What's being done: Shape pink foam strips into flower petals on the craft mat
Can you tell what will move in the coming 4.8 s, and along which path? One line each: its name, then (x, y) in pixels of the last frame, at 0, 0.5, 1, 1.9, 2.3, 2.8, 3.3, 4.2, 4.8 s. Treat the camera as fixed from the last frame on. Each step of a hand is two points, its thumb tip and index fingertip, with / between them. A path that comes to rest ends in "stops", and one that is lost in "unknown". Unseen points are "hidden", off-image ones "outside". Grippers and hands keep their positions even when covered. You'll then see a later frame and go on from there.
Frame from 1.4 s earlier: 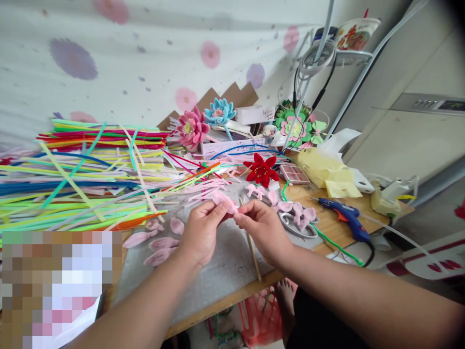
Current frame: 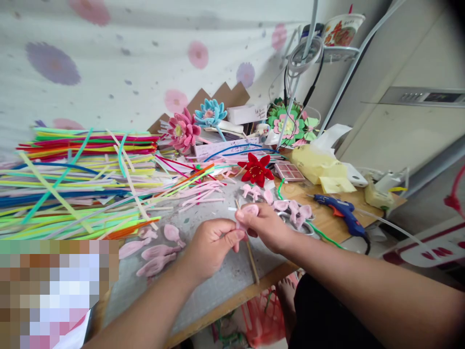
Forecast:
pink petal: (246, 214) (242, 216) (239, 207) (225, 200) (187, 235) (187, 235) (198, 230) (222, 220) (222, 210)
left hand: (244, 231)/(237, 252) (242, 229)/(242, 247) (238, 221)/(237, 242) (264, 266)/(250, 269) (265, 278)/(256, 281) (258, 258)/(249, 269) (181, 200)/(187, 210) (226, 220)/(220, 230) (215, 206)/(214, 215)
right hand: (235, 213)/(242, 234) (244, 204)/(249, 231) (251, 191)/(248, 212) (215, 189)/(226, 199) (186, 196)/(190, 201) (257, 244)/(252, 250) (189, 246)/(188, 243) (228, 219)/(232, 219) (234, 214)/(235, 221)

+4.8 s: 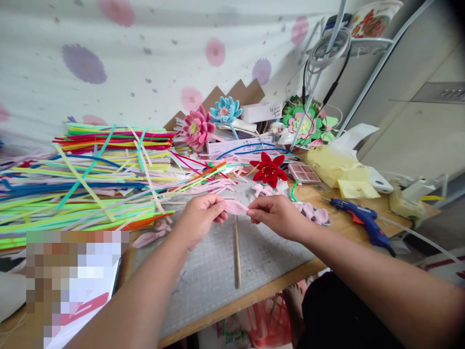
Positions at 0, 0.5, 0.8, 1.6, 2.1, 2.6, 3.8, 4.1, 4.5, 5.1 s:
pink petal: (235, 207) (229, 198) (222, 199) (243, 211) (251, 209) (249, 202) (189, 241) (232, 202) (239, 210) (246, 217)
left hand: (229, 203)/(227, 212) (228, 197)/(229, 205) (232, 200)/(228, 209) (250, 226)/(248, 227) (247, 223)/(246, 237) (247, 217)/(243, 229) (278, 317)/(265, 307) (248, 218)/(249, 229) (239, 209)/(244, 210) (244, 214)/(250, 213)
right hand: (248, 212)/(248, 220) (237, 210)/(243, 218) (230, 216)/(236, 224) (239, 200)/(247, 207) (238, 205)/(249, 219) (255, 187)/(264, 201) (184, 241)/(181, 238) (224, 201)/(235, 203) (242, 205)/(240, 209) (253, 212)/(247, 217)

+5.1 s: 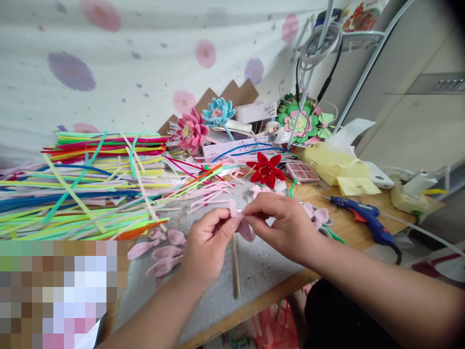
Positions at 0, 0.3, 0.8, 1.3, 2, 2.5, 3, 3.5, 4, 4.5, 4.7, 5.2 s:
pink petal: (242, 222) (243, 225) (244, 227) (246, 229) (248, 232) (248, 233) (251, 236) (240, 212) (246, 235) (248, 237) (251, 236) (240, 244)
left hand: (238, 220)/(245, 219) (238, 220)/(246, 218) (242, 224)/(248, 231) (241, 225)/(245, 225) (242, 228)/(246, 231) (245, 229)/(249, 232) (245, 230)/(246, 239) (242, 220)/(243, 222) (246, 233)/(252, 237) (249, 235)/(250, 242) (247, 235)/(249, 244) (252, 233)/(247, 246)
right hand: (248, 217)/(242, 223) (247, 221)/(243, 227) (247, 222)/(244, 229) (248, 221)/(243, 229) (248, 222)/(246, 230) (253, 226)/(249, 230) (248, 228)/(249, 230) (241, 222)/(243, 213) (255, 234)/(254, 233) (259, 238)/(254, 239) (256, 240)/(254, 238) (254, 234)/(253, 240)

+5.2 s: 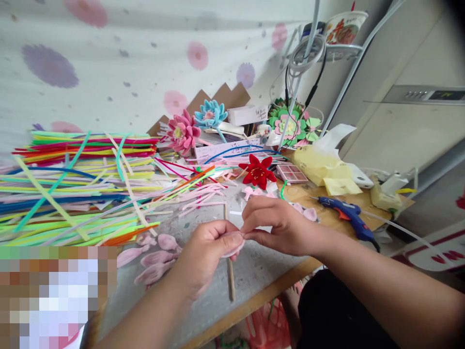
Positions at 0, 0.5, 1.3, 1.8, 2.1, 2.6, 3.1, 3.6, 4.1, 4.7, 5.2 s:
pink petal: (232, 246) (228, 242) (214, 244) (225, 222) (225, 223) (227, 232) (225, 230) (229, 229) (227, 228) (227, 222) (232, 224)
left hand: (244, 235)/(239, 248) (239, 227)/(232, 243) (232, 232)/(225, 257) (238, 227)/(235, 240) (236, 225)/(232, 239) (236, 228)/(230, 241) (235, 226)/(228, 241) (237, 230)/(235, 243) (235, 228)/(232, 242) (230, 223)/(228, 238) (236, 225)/(230, 239)
right hand: (246, 236)/(246, 242) (245, 231)/(239, 232) (235, 234)/(231, 232) (241, 221)/(241, 228) (244, 226)/(237, 227) (240, 232)/(240, 237) (240, 230)/(237, 233) (242, 229)/(244, 233) (240, 232)/(241, 229) (232, 223)/(236, 224) (235, 227)/(238, 228)

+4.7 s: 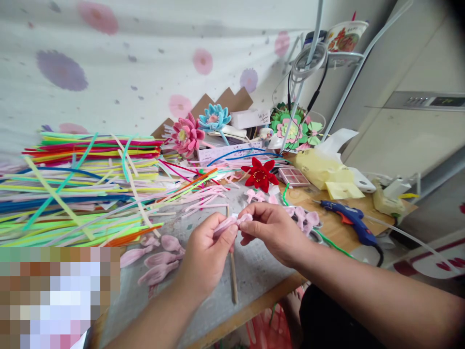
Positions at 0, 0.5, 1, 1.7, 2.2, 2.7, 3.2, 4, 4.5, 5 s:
pink petal: (232, 223) (236, 226) (233, 226) (233, 230) (246, 243) (241, 239) (237, 234) (237, 231) (241, 231) (232, 238)
left hand: (235, 224)/(232, 240) (240, 226)/(234, 240) (237, 228)/(236, 243) (238, 231)/(238, 245) (245, 239)/(249, 250) (247, 237)/(241, 252) (247, 235)/(239, 254) (247, 233)/(242, 245) (247, 234)/(234, 212) (243, 227)/(247, 241)
right hand: (237, 225)/(240, 226) (239, 228)/(242, 230) (237, 230)/(240, 227) (243, 237)/(250, 233) (254, 248)/(254, 242) (255, 243)/(254, 241) (253, 241)/(252, 241) (253, 238)/(248, 240) (247, 224)/(247, 228) (251, 234)/(250, 235)

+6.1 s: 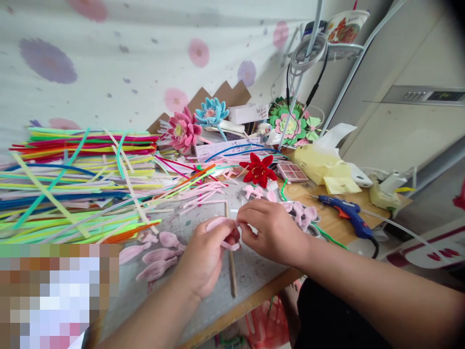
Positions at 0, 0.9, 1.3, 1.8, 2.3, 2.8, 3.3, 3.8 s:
left hand: (239, 225)/(235, 235) (231, 214)/(231, 228) (234, 216)/(236, 227) (228, 220)/(227, 236) (231, 217)/(235, 235) (235, 219)/(238, 234) (247, 232)/(249, 240) (238, 219)/(242, 223)
right hand: (244, 224)/(239, 229) (242, 215)/(240, 216) (242, 221)/(239, 222) (241, 224)/(238, 228) (240, 222)/(242, 222) (240, 223)/(245, 222) (254, 231)/(251, 240) (257, 223)/(251, 225)

